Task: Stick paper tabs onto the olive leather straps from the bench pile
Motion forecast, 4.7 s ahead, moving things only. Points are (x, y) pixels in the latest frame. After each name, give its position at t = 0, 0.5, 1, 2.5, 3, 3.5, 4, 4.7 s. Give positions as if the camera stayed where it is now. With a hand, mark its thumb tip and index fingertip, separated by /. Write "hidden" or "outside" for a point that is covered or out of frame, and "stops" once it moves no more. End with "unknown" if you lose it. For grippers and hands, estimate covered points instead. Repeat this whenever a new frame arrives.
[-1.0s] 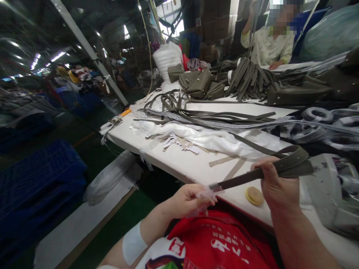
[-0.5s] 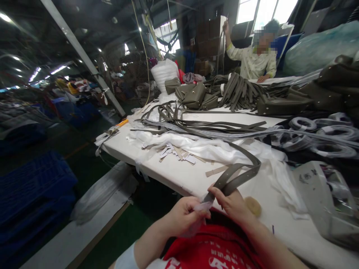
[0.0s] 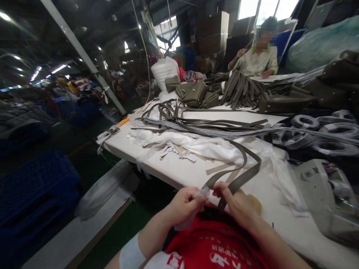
olive leather strap: (247, 175) (261, 183) (242, 181) (232, 175) (229, 174) (234, 173) (224, 169) (217, 170)
translucent white paper sleeve: (199, 198) (205, 201) (204, 202) (192, 216) (198, 200) (195, 195) (199, 194) (194, 192)
left hand: (207, 199)/(209, 208) (213, 210)/(211, 214) (214, 210)/(213, 216) (207, 192)/(209, 211) (200, 189)/(201, 204) (198, 187)/(196, 201) (204, 179)/(206, 195) (202, 178)/(201, 192)
right hand: (220, 185)/(215, 194) (228, 187)/(225, 188) (211, 196)/(209, 198) (215, 176)/(203, 185) (230, 161)/(221, 174) (250, 150)/(246, 161) (206, 170)/(196, 174) (218, 156)/(216, 166)

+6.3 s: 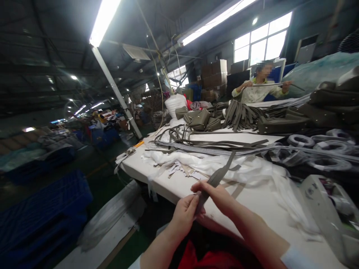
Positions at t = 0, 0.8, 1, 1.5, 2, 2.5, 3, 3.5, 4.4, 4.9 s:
olive leather strap: (212, 183) (201, 164) (188, 151) (197, 148) (180, 160) (177, 161) (193, 158) (204, 164) (208, 169) (199, 178)
translucent white paper sleeve: (197, 208) (183, 201) (177, 181) (190, 174) (175, 194) (173, 200) (193, 194) (206, 191) (208, 184) (200, 186)
left hand: (200, 194)/(203, 208) (197, 165)/(199, 177) (187, 148)/(189, 159) (194, 142)/(200, 153) (178, 152)/(190, 162) (174, 143)/(190, 149) (190, 123)/(198, 128) (206, 112)/(215, 124) (203, 120)/(219, 129) (187, 109)/(207, 123)
right hand: (202, 178)/(197, 187) (206, 137)/(203, 148) (194, 120)/(194, 134) (191, 124)/(191, 135) (169, 136)/(177, 151) (162, 86)/(172, 115) (171, 106)/(175, 129) (193, 75)/(190, 106) (191, 60)/(194, 92) (176, 85)/(181, 108)

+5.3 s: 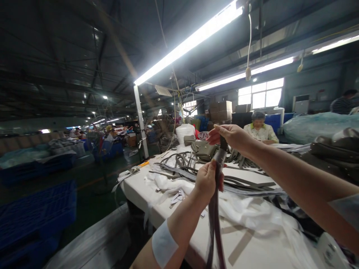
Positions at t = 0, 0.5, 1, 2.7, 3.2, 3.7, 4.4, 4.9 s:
olive leather strap: (214, 209) (209, 204) (205, 216) (210, 174) (200, 165) (224, 177) stops
translucent white paper sleeve: (214, 213) (209, 208) (205, 220) (210, 174) (200, 165) (224, 177) stops
left hand: (217, 157)/(226, 168) (214, 150)/(221, 156) (210, 148)/(216, 161) unknown
right hand: (211, 125)/(210, 135) (213, 124)/(210, 132) (204, 131)/(202, 142) (307, 193)/(319, 198) (270, 186)/(275, 188) (260, 210)/(257, 206) outside outside/(261, 255)

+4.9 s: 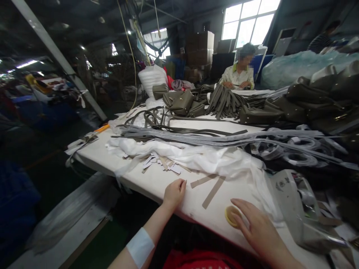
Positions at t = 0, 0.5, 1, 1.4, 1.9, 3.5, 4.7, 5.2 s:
translucent white paper sleeve: hidden (217, 170) (211, 172) (210, 178) (212, 180) (166, 246) (192, 259) (206, 258)
left hand: (185, 183)/(186, 187) (184, 183)/(185, 186) (184, 184)/(185, 187) (184, 184)/(185, 186) (184, 183)/(185, 187) (106, 244)/(106, 248) (160, 256)/(162, 253) outside
right hand: (236, 215)/(231, 202) (220, 174)/(219, 176) (213, 175)/(213, 177) (211, 180)/(217, 181) (221, 185)/(217, 183) (197, 261)/(199, 252) outside outside

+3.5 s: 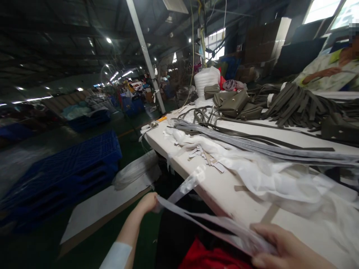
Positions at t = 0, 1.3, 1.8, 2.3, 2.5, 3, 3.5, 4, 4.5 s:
translucent white paper sleeve: (208, 223) (229, 250) (248, 258) (234, 246) (231, 243) (237, 224) (248, 237) (228, 232) (207, 203)
left hand: (162, 198)/(162, 200) (198, 229)/(199, 228) (244, 268)/(234, 262) (218, 237)/(214, 240) (212, 255)/(212, 250) (223, 184)/(234, 214) (253, 228)/(249, 236) (227, 191)/(230, 193) (196, 157)/(194, 159)
right hand: (246, 248)/(245, 245) outside outside unknown

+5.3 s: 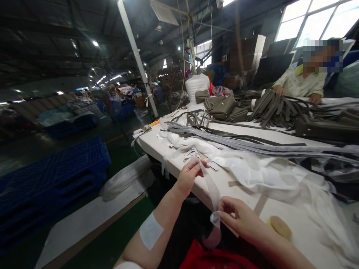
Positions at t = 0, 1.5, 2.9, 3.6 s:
translucent white paper sleeve: (213, 194) (230, 205) (232, 216) (232, 213)
left hand: (202, 162)/(205, 162) (234, 218)/(237, 199) (244, 219)/(241, 223) (244, 216)/(237, 217)
right hand: (218, 215)/(223, 219) (236, 206)/(233, 207) (236, 201)/(238, 208) (237, 206)/(241, 216)

